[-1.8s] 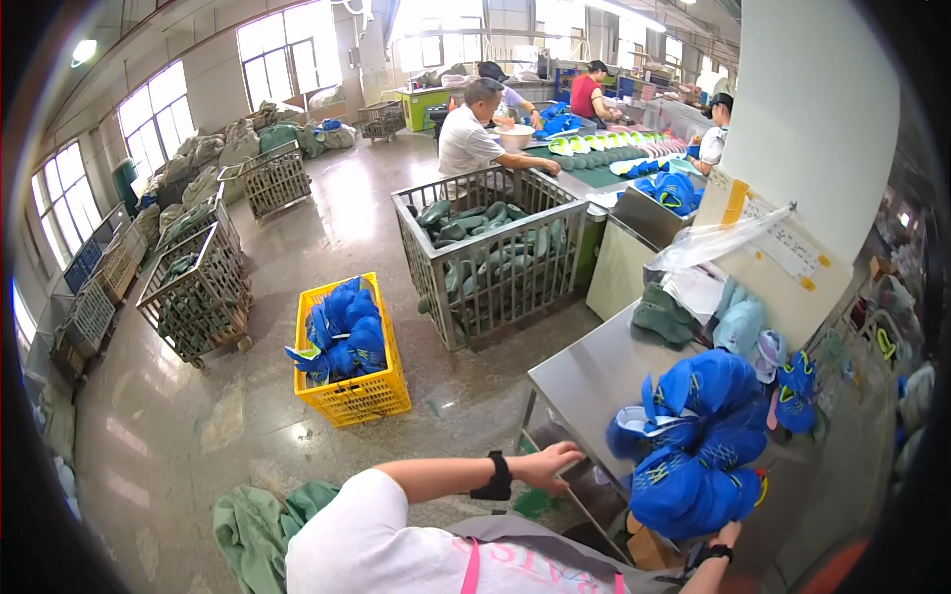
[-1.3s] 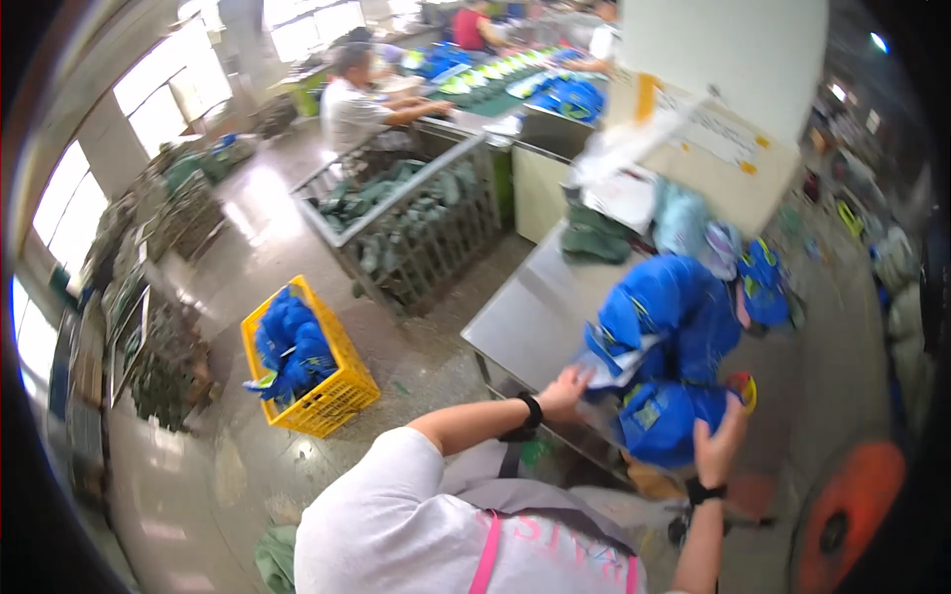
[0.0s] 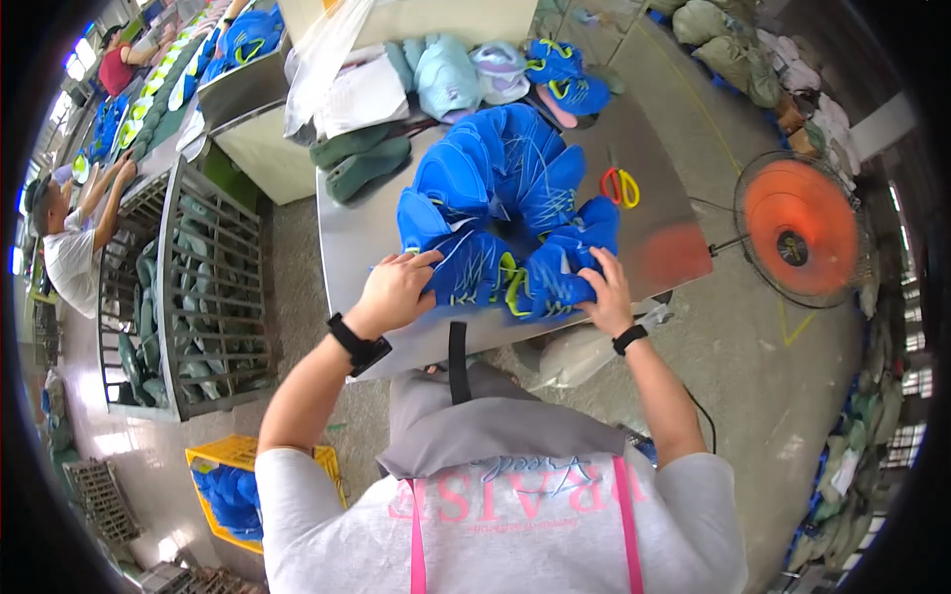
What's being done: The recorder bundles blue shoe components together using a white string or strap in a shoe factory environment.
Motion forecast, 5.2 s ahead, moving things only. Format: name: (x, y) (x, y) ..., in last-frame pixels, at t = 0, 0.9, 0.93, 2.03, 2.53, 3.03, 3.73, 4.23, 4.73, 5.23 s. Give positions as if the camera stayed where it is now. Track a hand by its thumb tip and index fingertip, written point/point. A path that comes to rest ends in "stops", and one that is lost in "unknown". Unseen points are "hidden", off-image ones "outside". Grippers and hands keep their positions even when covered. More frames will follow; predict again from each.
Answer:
stack of blue shoe uppers: (443, 200) (380, 228) (381, 226) (394, 238) (382, 246) (387, 262) (396, 277) (409, 275) (406, 280) (413, 281)
stack of blue shoe uppers: (550, 200) (491, 205) (494, 202) (519, 201) (513, 201) (517, 211) (522, 226) (520, 214) (516, 213) (508, 209)
white string: hidden hidden hidden (439, 154) (434, 169) (429, 185) (448, 202) (442, 206) (451, 223) (473, 168)
left hand: (429, 292)/(425, 281) (399, 302)/(401, 272) (402, 300)/(406, 270) (429, 171)/(438, 140) (400, 184)/(392, 165) (400, 183)/(391, 182) (423, 192)/(427, 195) (434, 184)/(432, 188) (440, 180)/(434, 183) (442, 187)/(439, 190)
right hand: (580, 303)/(581, 274) (590, 276)/(564, 260) (590, 272)/(562, 258) (472, 158)/(447, 142) (477, 154)/(473, 151) (465, 195)/(470, 173) (468, 190)/(466, 193) (454, 178)/(467, 179) (442, 182)/(449, 174) (516, 159)/(519, 177)

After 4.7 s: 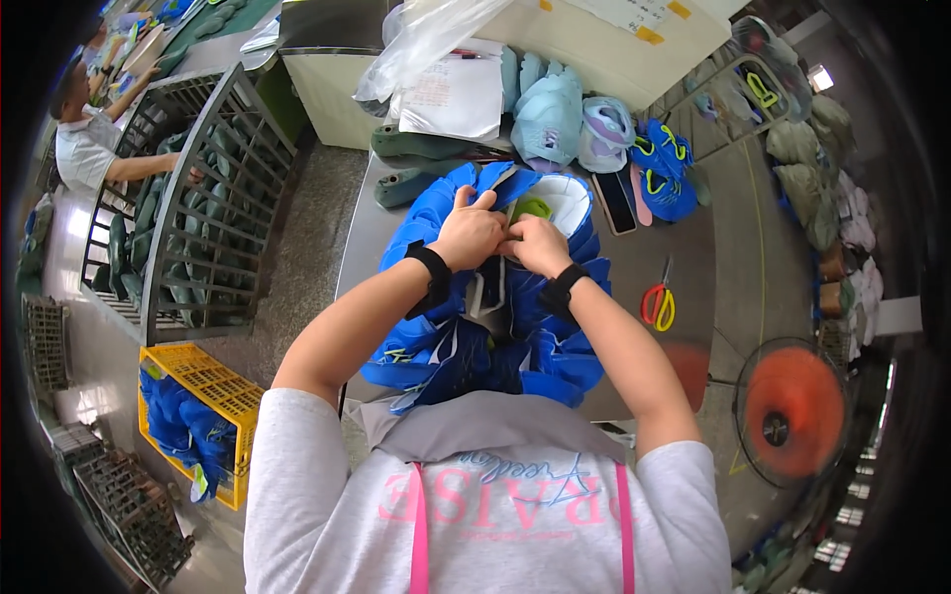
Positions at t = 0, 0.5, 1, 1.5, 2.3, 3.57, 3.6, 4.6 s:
stack of blue shoe uppers: (419, 327) (424, 330) (426, 342) (422, 324) (439, 302) (463, 263) stops
stack of blue shoe uppers: (557, 319) (551, 310) (544, 340) (576, 336) (605, 308) (585, 331) (586, 333) (601, 333)
white string: (487, 290) (546, 296) (476, 182) (528, 182) (490, 191) (419, 235) stops
left hand: (498, 246)/(490, 244) (497, 253)/(492, 252) (496, 251)/(490, 245) (480, 215)/(475, 214) (465, 248)/(482, 217) (509, 388)/(514, 342) (528, 417)/(532, 361) (605, 288)/(607, 225)
right hand: (499, 249)/(509, 240) (595, 316)/(587, 331) (514, 257)/(517, 251) (606, 253)/(606, 260) (494, 214)/(482, 239) (540, 418)/(573, 397) (540, 413)/(572, 396) (593, 406)/(621, 384)

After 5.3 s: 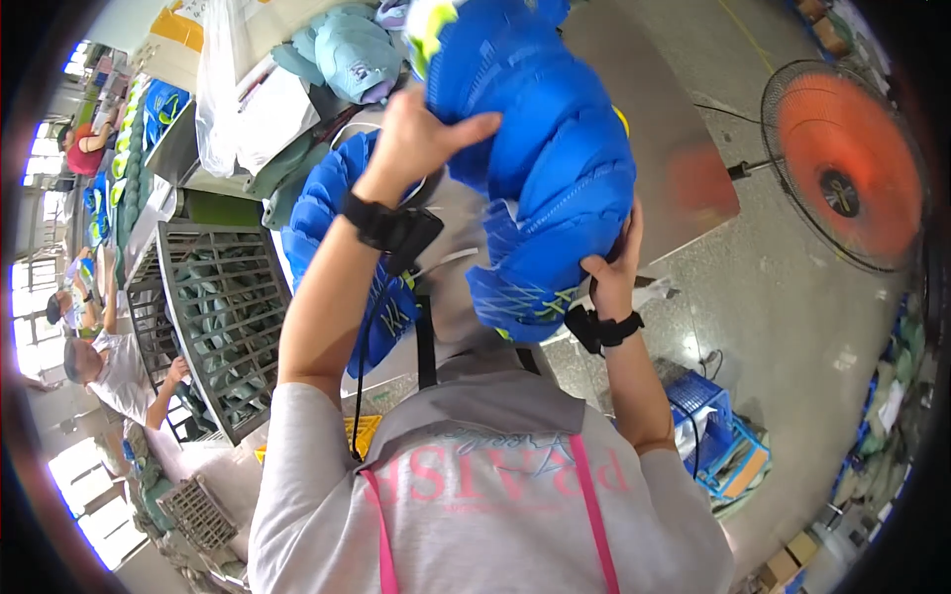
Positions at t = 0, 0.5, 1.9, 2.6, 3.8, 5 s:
stack of blue shoe uppers: (327, 223) (327, 223) (327, 223) hidden hidden (308, 253)
stack of blue shoe uppers: (542, 163) (196, 372) (135, 177) (169, 117) (160, 118) hidden
left hand: (496, 123)/(470, 101) (185, 444)/(157, 410) (107, 204)/(108, 199) (140, 115)/(141, 118) (165, 166)/(158, 144) (342, 155)/(365, 126)
right hand: (582, 259)/(631, 193) (279, 473)/(255, 440) (130, 205)/(129, 155) (153, 132)/(164, 97) (150, 139)/(150, 132) (374, 404)/(391, 405)

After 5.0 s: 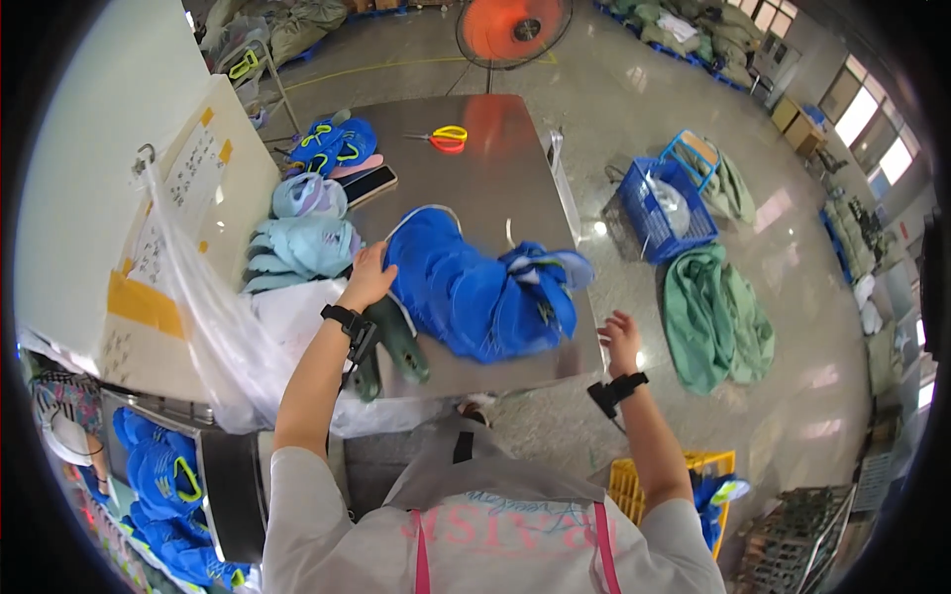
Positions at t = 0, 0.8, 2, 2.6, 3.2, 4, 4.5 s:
stack of blue shoe uppers: (473, 297) (513, 261) (786, 469) (801, 433) (823, 447) (804, 575) hidden
white string: (416, 212) (431, 234) (774, 436) (756, 479) (788, 489) (769, 586) outside
left hand: (394, 270)/(382, 244) (418, 223)/(424, 229) (774, 437)/(773, 436) (780, 405)/(774, 403) (830, 434)/(827, 433) (801, 549)/(798, 548) outside
right hand: (609, 324)/(611, 313) (526, 257)/(519, 259) (670, 491)/(661, 502) (725, 494)/(728, 492) (751, 509)/(753, 508) outside/(747, 593) unknown

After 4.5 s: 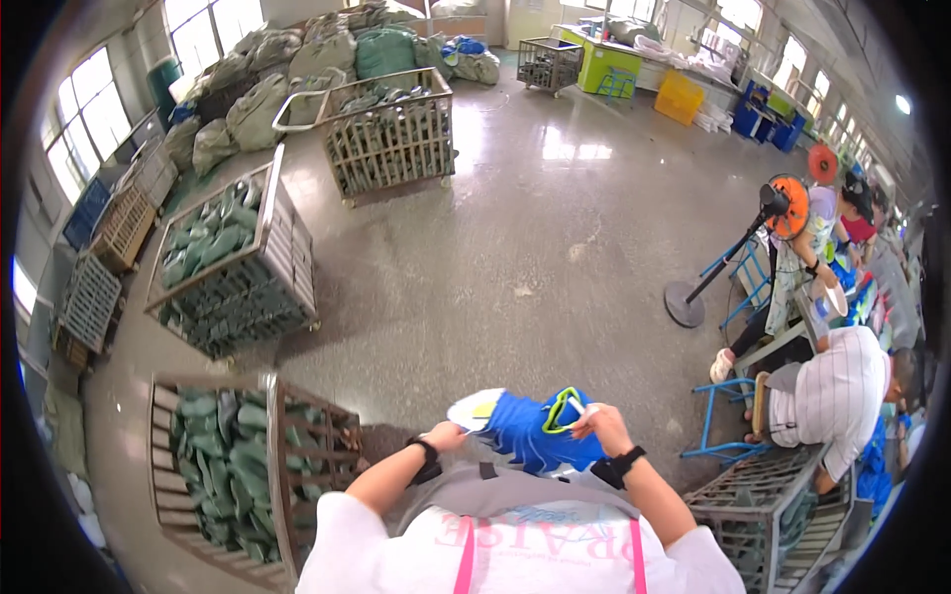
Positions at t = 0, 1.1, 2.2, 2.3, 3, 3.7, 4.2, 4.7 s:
stack of blue shoe uppers: (528, 428) (650, 164) (743, 153) (780, 149) (829, 225) stops
white string: (574, 407) (681, 180) (756, 166) (797, 162) (811, 216) (803, 170) (739, 159) (712, 155)
left hand: (465, 438)/(459, 439) (616, 196)/(611, 200) (726, 149)/(725, 150) (772, 142)/(774, 145) (821, 222)/(819, 225) (791, 153)/(791, 155) (755, 162)/(754, 165) (710, 155)/(706, 160)
right hand: (589, 413)/(581, 424) (702, 164)/(699, 163) (762, 165)/(760, 164) (799, 161)/(797, 161) (806, 212)/(805, 215) (788, 168)/(795, 172) (721, 150)/(718, 151) (711, 145)/(711, 147)

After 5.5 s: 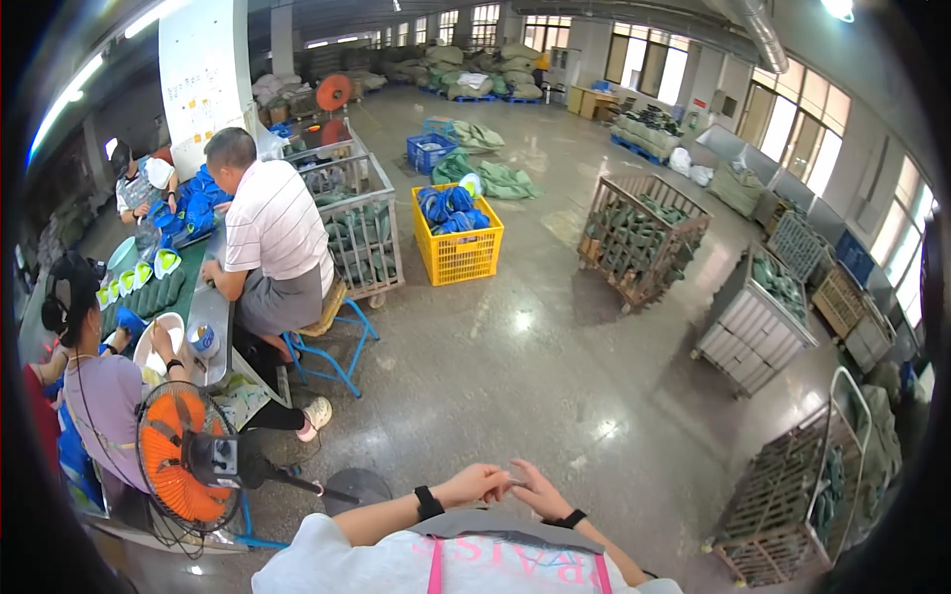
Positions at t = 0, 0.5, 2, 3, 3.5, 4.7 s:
white string: (513, 480) (552, 329) (542, 200) (491, 160) (471, 158) (370, 147)
tied bundle of blue shoe uppers: (452, 209) (452, 209) (452, 209) (441, 210) (443, 204) (381, 146)
left hand: (504, 474)/(501, 490) (534, 345)/(537, 355) (528, 180)/(527, 184) (467, 205)/(457, 207) (462, 194)/(459, 200) (392, 136)/(391, 138)
right hand: (517, 491)/(517, 465) (553, 319)/(545, 323) (561, 211)/(561, 212) (496, 155)/(497, 157) (476, 154)/(475, 155) (370, 141)/(367, 143)

